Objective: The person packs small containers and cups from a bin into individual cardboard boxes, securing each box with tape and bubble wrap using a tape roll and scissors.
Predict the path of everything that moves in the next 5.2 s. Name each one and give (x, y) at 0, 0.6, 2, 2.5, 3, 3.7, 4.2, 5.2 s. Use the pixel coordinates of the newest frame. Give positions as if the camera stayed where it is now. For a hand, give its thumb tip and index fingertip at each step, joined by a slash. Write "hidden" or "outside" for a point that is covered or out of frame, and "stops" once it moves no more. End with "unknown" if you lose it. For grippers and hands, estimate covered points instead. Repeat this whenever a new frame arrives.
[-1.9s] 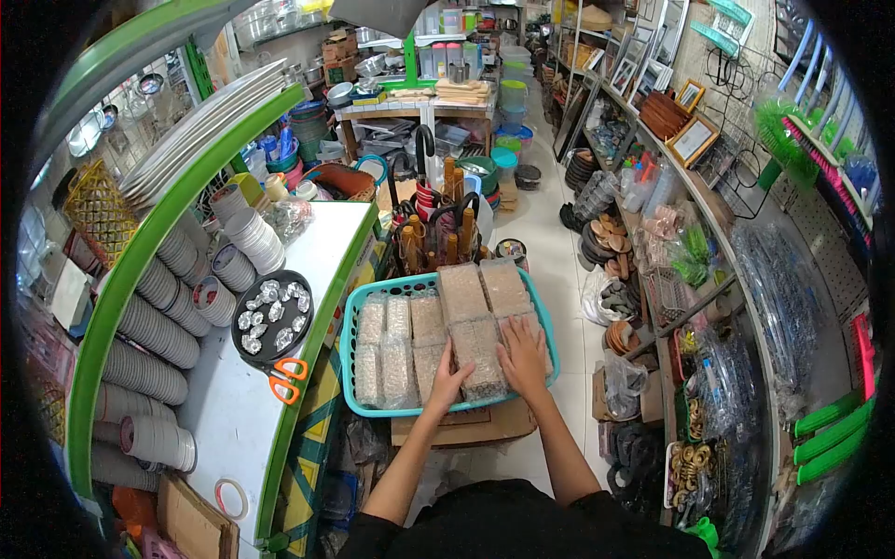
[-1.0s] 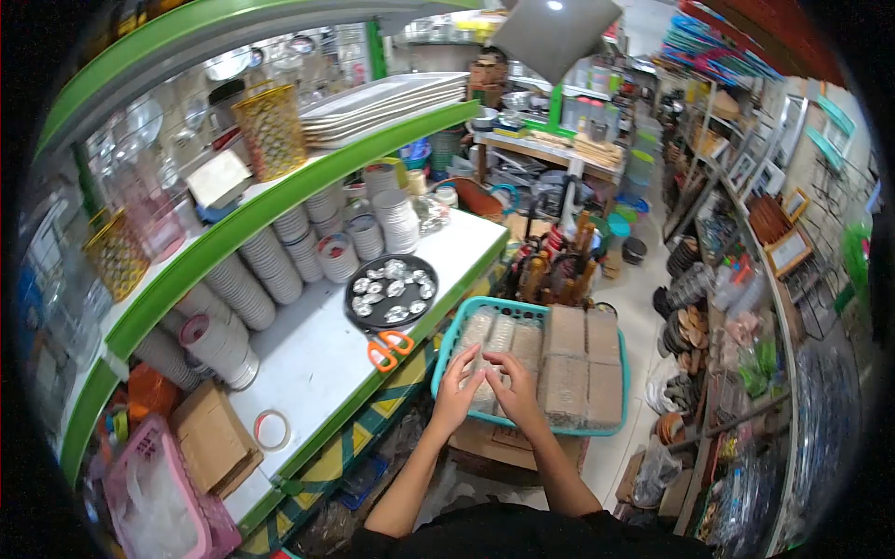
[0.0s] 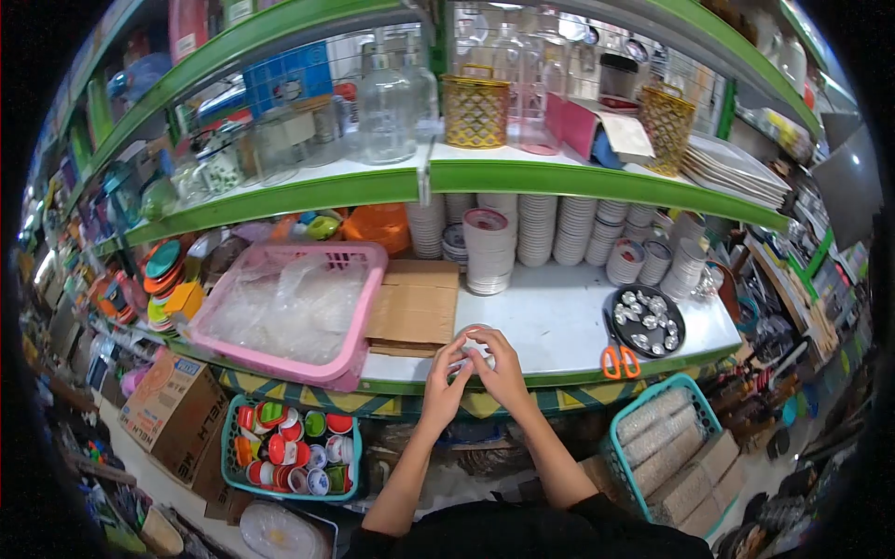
small brown cardboard box: (414, 303) (414, 303) (494, 319) (538, 339) (542, 343) (567, 334) (563, 342) (547, 339)
left hand: (470, 363)/(463, 339) (423, 365)/(415, 345) (468, 348)/(439, 322) (492, 349)/(487, 331) (506, 346)/(499, 333) (543, 372)/(540, 339) (545, 379)/(548, 353) (532, 374)/(533, 345)
right hand: (472, 352)/(471, 334) (428, 346)/(419, 331) (567, 331)/(559, 324) (601, 357)/(596, 348) (592, 369)/(591, 354) (582, 365)/(583, 351) (586, 372)/(581, 359) (529, 361)/(540, 344)

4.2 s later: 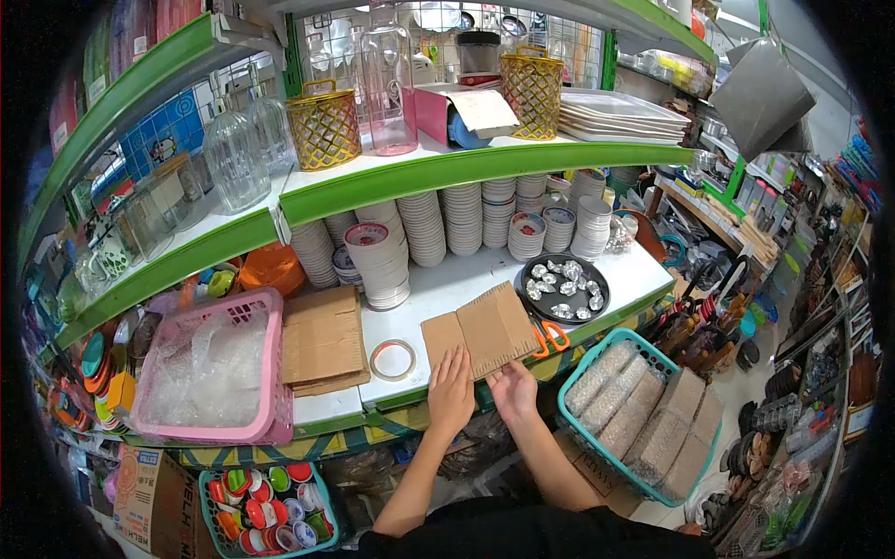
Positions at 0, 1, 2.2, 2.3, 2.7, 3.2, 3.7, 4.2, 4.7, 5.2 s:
small brown cardboard box: (481, 334) (463, 334) (465, 338) (464, 339) (463, 340) (465, 338) (462, 333) (454, 318) (458, 322) (462, 324)
left hand: (469, 378)/(464, 351) (456, 376)/(448, 347) (456, 395)/(446, 350) (457, 395)/(446, 350) (458, 393)/(445, 350) (457, 355)/(437, 332) (450, 333)/(425, 325) (454, 336)/(423, 308) (449, 331)/(419, 305) (429, 336)/(409, 303)
right hand: (510, 359)/(501, 347) (446, 365)/(454, 344) (449, 359)/(453, 339) (450, 349)/(451, 329) (458, 331)/(472, 307) (479, 325)/(500, 307) (483, 318)/(481, 317) (476, 318)/(498, 287) (481, 320)/(493, 289) (498, 325)/(493, 291)

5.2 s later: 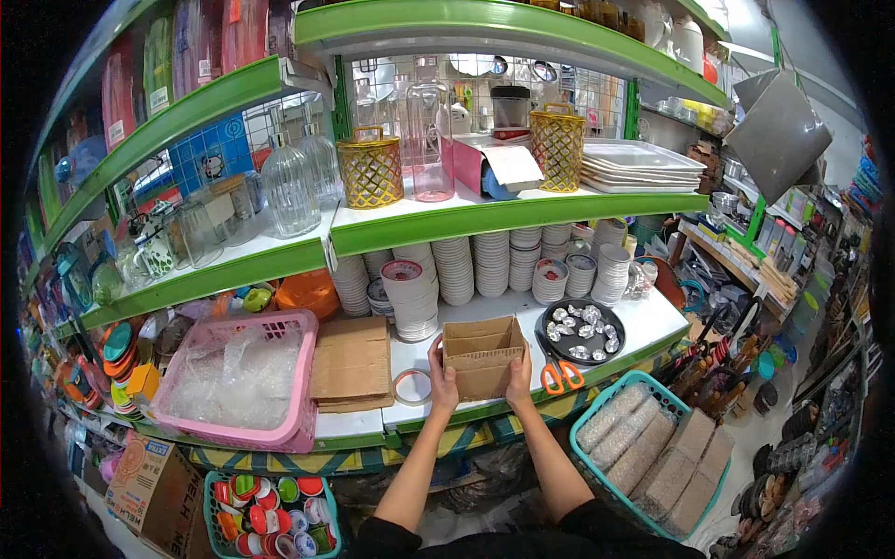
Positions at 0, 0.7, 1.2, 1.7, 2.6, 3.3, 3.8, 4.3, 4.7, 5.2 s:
roll of clear tape: (413, 387) (413, 387) (413, 387) (413, 387) (413, 387) (413, 387) (413, 387) (417, 390) (424, 383) (450, 387)
left hand: (453, 366)/(437, 336) (443, 368)/(456, 352) (443, 363)/(455, 358) (441, 359)/(452, 356) (458, 366)/(450, 344) (457, 358)/(450, 344) (458, 413)/(433, 382) (432, 403)/(433, 390) (437, 390)/(417, 375) (469, 406)/(439, 377)
right hand: (517, 359)/(515, 330) (517, 359)/(516, 326) (519, 362)/(511, 329) (511, 356)/(504, 342) (511, 358)/(507, 337) (508, 346)/(507, 342) (509, 348)/(507, 342) (506, 355)/(512, 334) (512, 371)/(532, 343) (473, 406)/(469, 382)

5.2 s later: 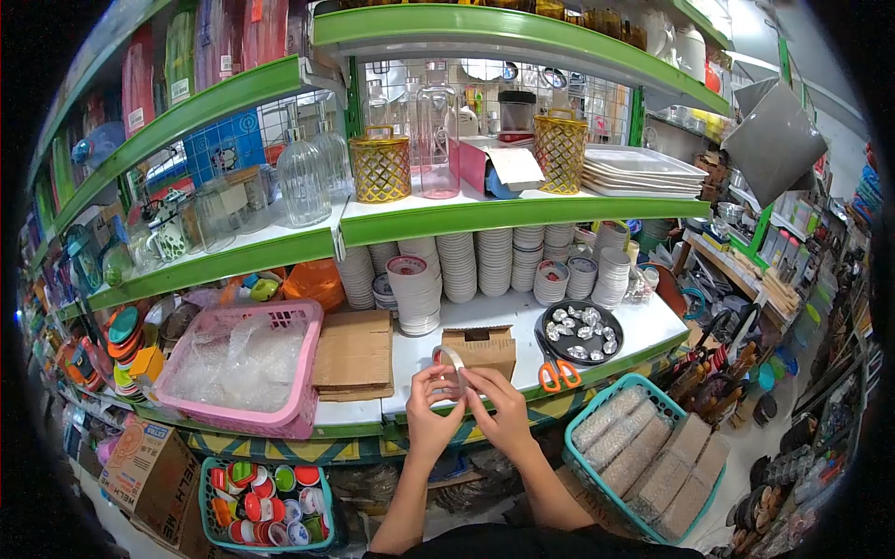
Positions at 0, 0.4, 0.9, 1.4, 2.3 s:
roll of clear tape: (447, 375) (454, 377) (459, 389) (432, 383) (338, 396)
left hand: (466, 395)/(438, 366) (474, 404)/(459, 374) (465, 417)/(477, 387) (442, 410)/(428, 366) (360, 419)/(316, 382)
right hand: (469, 393)/(466, 370) (476, 393)/(475, 361) (474, 407)/(467, 362) (446, 394)/(444, 356) (359, 403)/(354, 368)

